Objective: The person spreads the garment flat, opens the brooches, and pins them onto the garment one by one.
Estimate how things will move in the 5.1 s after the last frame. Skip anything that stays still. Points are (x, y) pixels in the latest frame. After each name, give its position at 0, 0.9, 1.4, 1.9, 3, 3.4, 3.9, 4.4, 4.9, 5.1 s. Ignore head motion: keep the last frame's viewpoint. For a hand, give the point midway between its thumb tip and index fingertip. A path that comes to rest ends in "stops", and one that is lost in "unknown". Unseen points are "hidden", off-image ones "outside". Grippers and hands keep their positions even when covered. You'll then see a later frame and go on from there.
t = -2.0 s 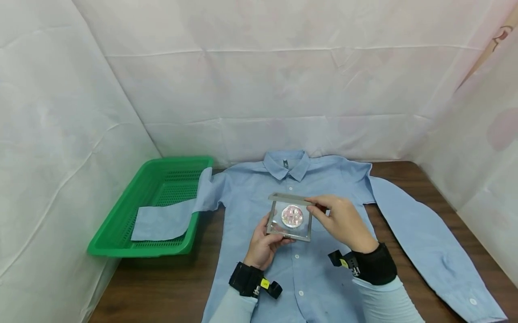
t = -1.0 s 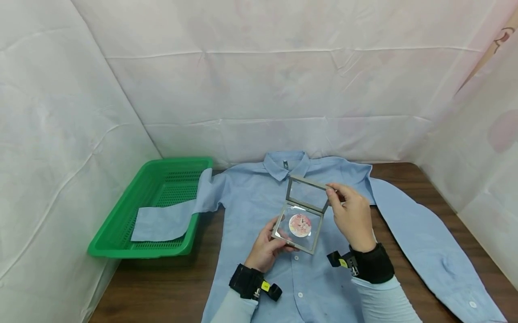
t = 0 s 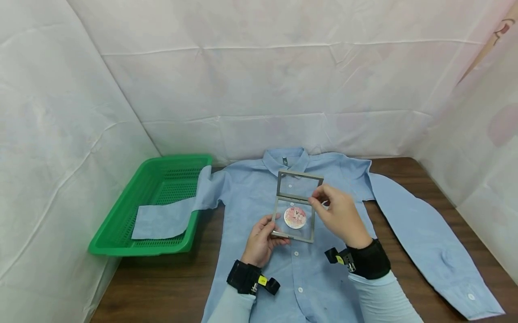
clear gray-framed display case: (295, 209) (295, 202) (295, 202) (287, 198) (268, 196) (266, 197) (267, 197) (268, 197) (270, 197) hidden
round pink brooch: (295, 217) (295, 212) (295, 212) (301, 207) (319, 209) (317, 221) (316, 227) stops
left hand: (276, 219) (276, 214) (275, 213) (268, 210) (250, 212) (248, 212) (249, 211) stops
right hand: (313, 200) (295, 214) (293, 216) (299, 210) (319, 213) (317, 226) (316, 233) (316, 230) (324, 193) unknown

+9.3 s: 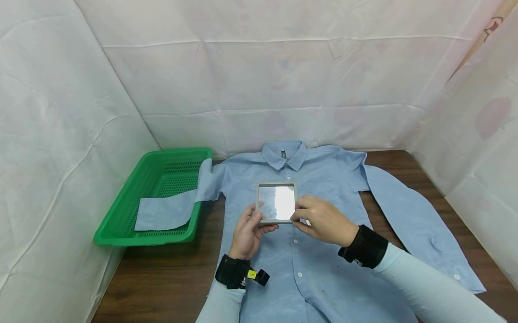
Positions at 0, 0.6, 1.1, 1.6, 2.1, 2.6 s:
clear gray-framed display case: (277, 203) (277, 198) (279, 196) (278, 195) (284, 190) hidden
left hand: (260, 207) (261, 203) (263, 201) (264, 201) (267, 196) unknown
right hand: (293, 226) (302, 203) (300, 203) (297, 209) (303, 202) unknown

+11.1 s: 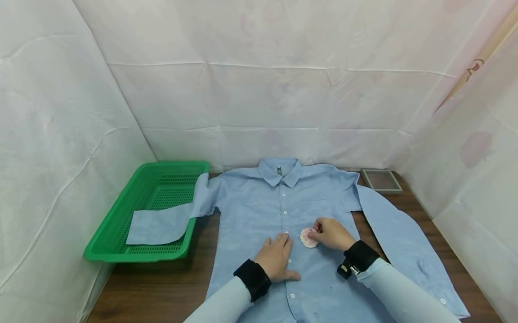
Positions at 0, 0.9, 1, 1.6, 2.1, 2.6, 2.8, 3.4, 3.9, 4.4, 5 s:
round pink brooch: (309, 237) (302, 228) (302, 227) (299, 226) (295, 225) stops
left hand: (296, 260) (304, 232) (305, 231) (305, 228) (301, 226) (298, 224) (297, 223) (296, 223) (296, 226) stops
right hand: (312, 236) (304, 226) (303, 226) (299, 226) (300, 221) (301, 220) (299, 220) (297, 224) stops

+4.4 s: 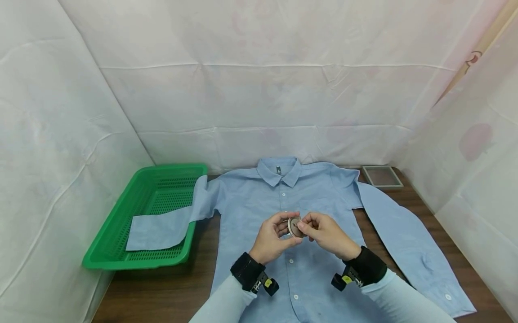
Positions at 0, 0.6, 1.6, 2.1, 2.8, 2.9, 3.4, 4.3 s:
round pink brooch: (296, 227) (295, 227) (292, 228) (293, 225) (295, 212) (294, 210) (293, 191) hidden
left hand: (298, 227) (298, 228) (295, 229) (296, 224) (297, 214) (296, 210) (296, 190) unknown
right hand: (299, 228) (298, 229) (299, 228) (298, 232) (305, 222) (308, 220) (314, 202) unknown

